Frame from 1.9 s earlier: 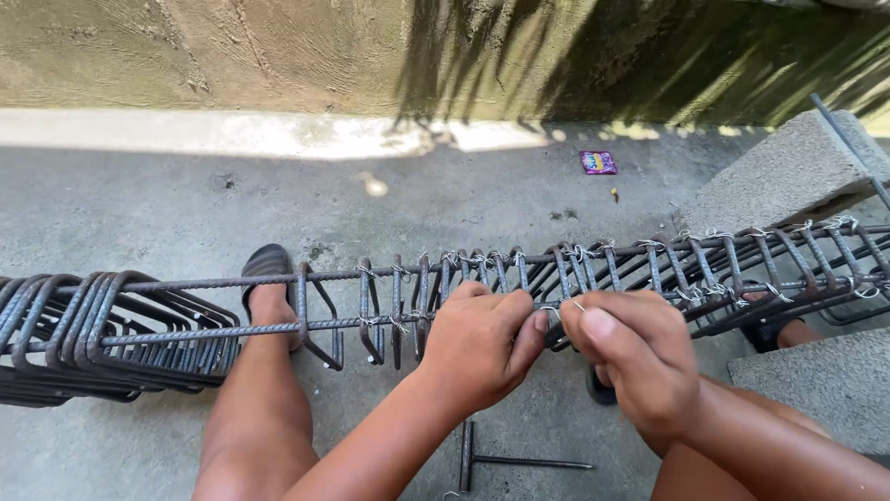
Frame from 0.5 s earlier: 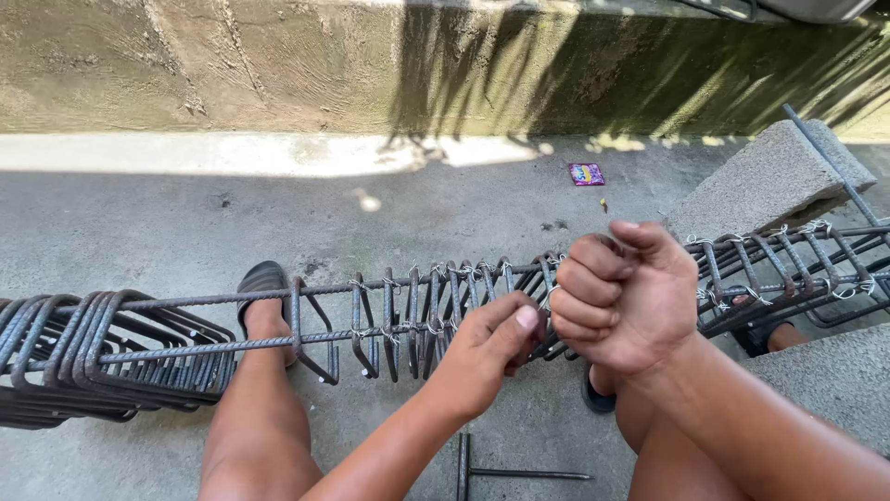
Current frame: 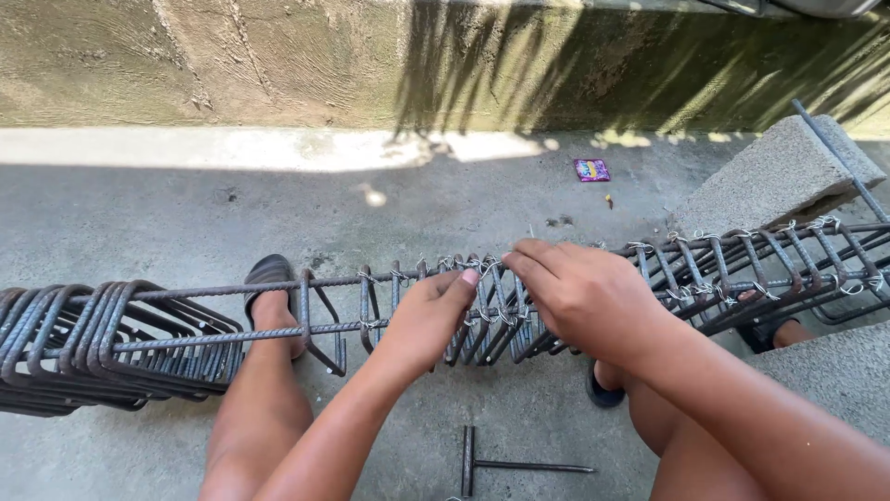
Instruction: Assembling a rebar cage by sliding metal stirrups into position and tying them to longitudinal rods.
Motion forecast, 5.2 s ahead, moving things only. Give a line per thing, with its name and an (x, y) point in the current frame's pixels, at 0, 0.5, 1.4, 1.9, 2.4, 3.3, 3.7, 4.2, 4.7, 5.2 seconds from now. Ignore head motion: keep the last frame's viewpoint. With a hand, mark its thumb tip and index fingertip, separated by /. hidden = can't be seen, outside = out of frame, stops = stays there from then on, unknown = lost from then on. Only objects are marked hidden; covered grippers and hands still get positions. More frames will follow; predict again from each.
piece of thin tie wire: hidden hidden (470, 242) (463, 319) (471, 298) (485, 260) (458, 263) (517, 357) (532, 352) (514, 359)
left hand: (470, 279)/(472, 313) (452, 257)/(464, 282) (405, 226)/(416, 264) (455, 251)/(457, 309) (396, 243)/(397, 282) (514, 290)/(514, 267) (479, 283)/(478, 272) (504, 362)/(494, 343) (509, 366)/(492, 338) (501, 361)/(487, 358)
right hand: (523, 273)/(511, 255) (478, 293)/(468, 296) (480, 297)/(466, 327) (474, 314)/(495, 351) (514, 280)/(506, 253) (506, 289)/(487, 301) (530, 281)/(516, 268) (514, 382)/(502, 321) (542, 366)/(525, 322) (533, 377)/(551, 366)

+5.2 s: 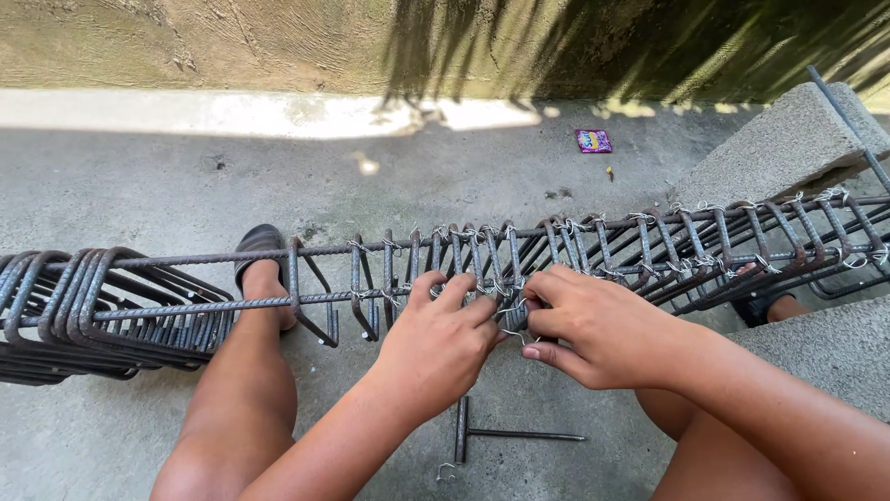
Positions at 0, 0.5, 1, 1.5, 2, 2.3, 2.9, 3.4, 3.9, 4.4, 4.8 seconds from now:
piece of thin tie wire: (512, 334) (505, 321) (510, 328) (511, 303) (543, 350) (531, 322) (529, 292) (519, 290) (514, 290) (510, 287) (507, 284)
left hand: (498, 336)/(484, 332) (485, 340)/(481, 335) (489, 358)/(483, 353) (492, 329)/(484, 331) (513, 383)/(494, 392) (503, 353)/(494, 389) (523, 305)/(521, 278) (507, 292)/(508, 297) (511, 298)/(522, 317) (511, 291)/(521, 304) (490, 278)/(491, 296)
right hand: (531, 352)/(550, 341) (523, 336)/(539, 327) (523, 337)/(539, 331) (534, 325)/(530, 316) (582, 281)/(566, 285) (574, 326)/(552, 299) (548, 283)/(547, 293) (538, 292)/(540, 286) (525, 283)/(524, 282) (513, 276)/(519, 281) (516, 272)/(531, 263)

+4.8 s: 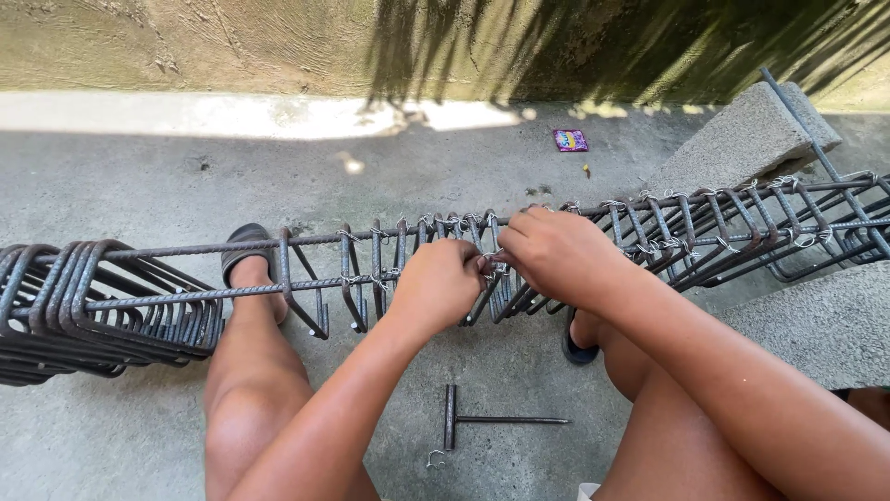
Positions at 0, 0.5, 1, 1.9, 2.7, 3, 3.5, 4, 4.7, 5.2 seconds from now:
piece of thin tie wire: (494, 266) (487, 250) (470, 227) hidden (307, 267) (306, 286) (322, 285) (321, 319) hidden hidden
left hand: (478, 261)/(479, 279) (473, 254)/(475, 265) (466, 253)/(492, 248) (479, 288)/(483, 281) (279, 254)/(279, 241) (297, 267)/(297, 261) (311, 272)/(313, 268) (297, 300)/(293, 296) (237, 199)/(229, 196) (251, 202)/(237, 206)
right hand: (502, 253)/(516, 245) (503, 240)/(520, 247) (496, 229)/(496, 232) (482, 287)/(492, 298) (641, 287)/(623, 273) (669, 290)/(649, 266) (801, 346)/(776, 301) (777, 309)/(753, 272) (573, 240)/(566, 217) (526, 204)/(519, 203)

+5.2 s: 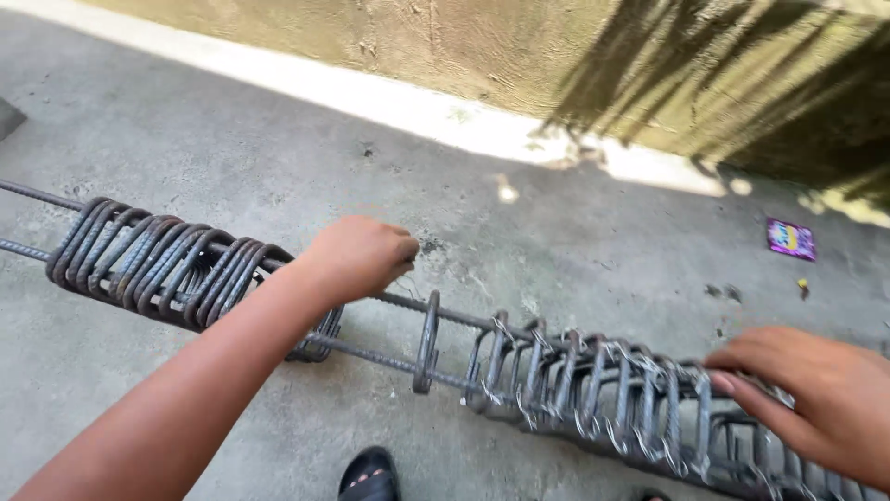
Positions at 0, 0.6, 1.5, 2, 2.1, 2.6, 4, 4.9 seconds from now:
T-handled metal tying hook: outside outside outside outside (500, 496) (554, 453) (538, 431) (544, 355)
rectangular steel stirrup: (427, 342) (427, 342) (427, 332) (427, 337) (427, 338) (420, 357) (430, 362) (439, 342)
left hand: (408, 260)/(395, 259) (416, 280)/(408, 280) (421, 282)/(416, 279) (442, 281)/(435, 278) (442, 278)/(438, 275) (445, 274)/(439, 267) (446, 272)/(440, 272) (452, 262)/(449, 262)
right hand: (731, 379)/(718, 367) (749, 391)/(744, 380) outside outside outside (554, 483)/(541, 473) (542, 437)/(535, 460) (485, 334)/(491, 333)

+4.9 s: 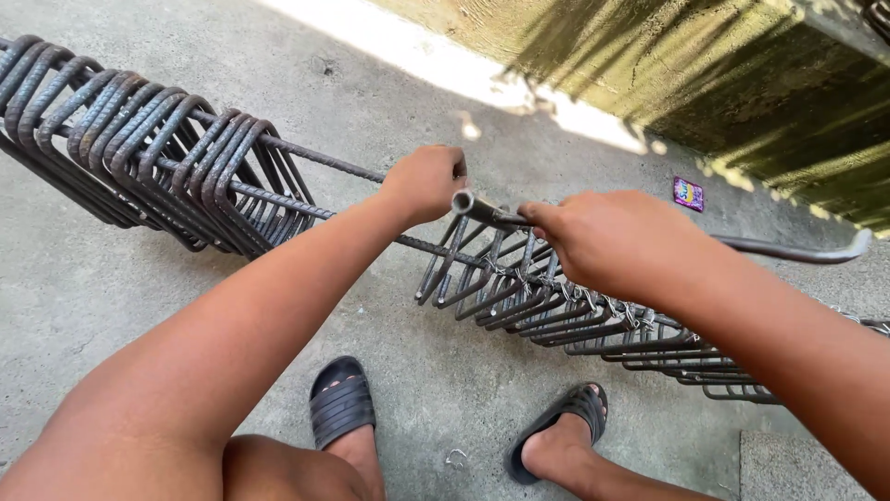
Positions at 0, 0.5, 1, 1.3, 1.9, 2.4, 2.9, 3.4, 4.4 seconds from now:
T-handled metal tying hook: (612, 232) (576, 242) (556, 229) (567, 244) (582, 190) (583, 169) (606, 171) (564, 212) (583, 181)
rectangular steel stirrup: (442, 260) (427, 268) (424, 265) (426, 262) (426, 261) (432, 238) stops
left hand: (462, 182)/(456, 184) (456, 180)/(450, 187) (451, 174)/(445, 181) (452, 173)/(447, 180) (463, 179)/(456, 181) (454, 146)/(452, 148) (423, 286)/(431, 273) (453, 340)/(460, 278) (467, 319)/(460, 276)
right hand: (545, 222)/(540, 228) (513, 237)/(505, 239) (486, 244)/(502, 260) (504, 258)/(520, 277) (519, 206)/(510, 213) (521, 160)/(520, 162) (548, 168)/(538, 163) (498, 247)/(510, 253) (533, 194)/(546, 219)

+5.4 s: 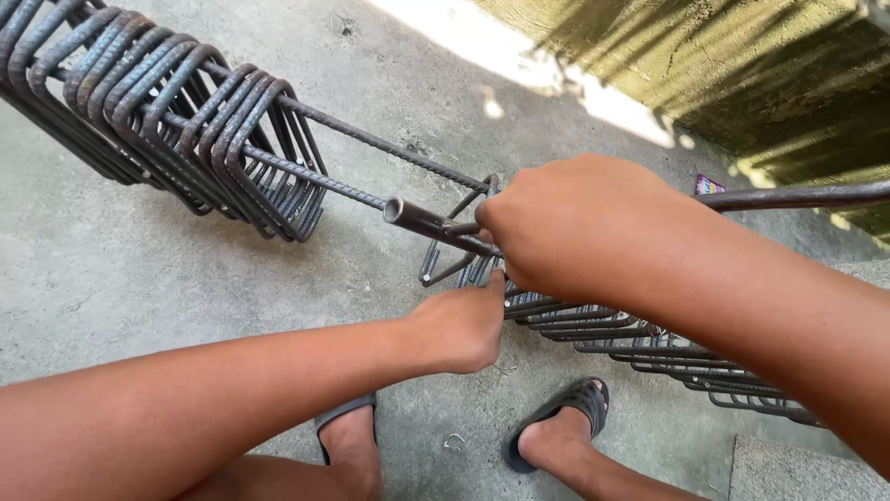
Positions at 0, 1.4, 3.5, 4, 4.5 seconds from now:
T-handled metal tying hook: (598, 212) (648, 181) hidden (777, 444) (756, 384)
rectangular steel stirrup: (455, 246) (455, 246) (499, 220) (473, 240) (464, 254)
left hand: (483, 332)/(487, 273) (494, 318)/(483, 272) (503, 170)/(490, 180) (488, 170)/(476, 171) (490, 174)/(485, 174)
right hand: (539, 255)/(543, 259) (582, 198)/(583, 220) unknown

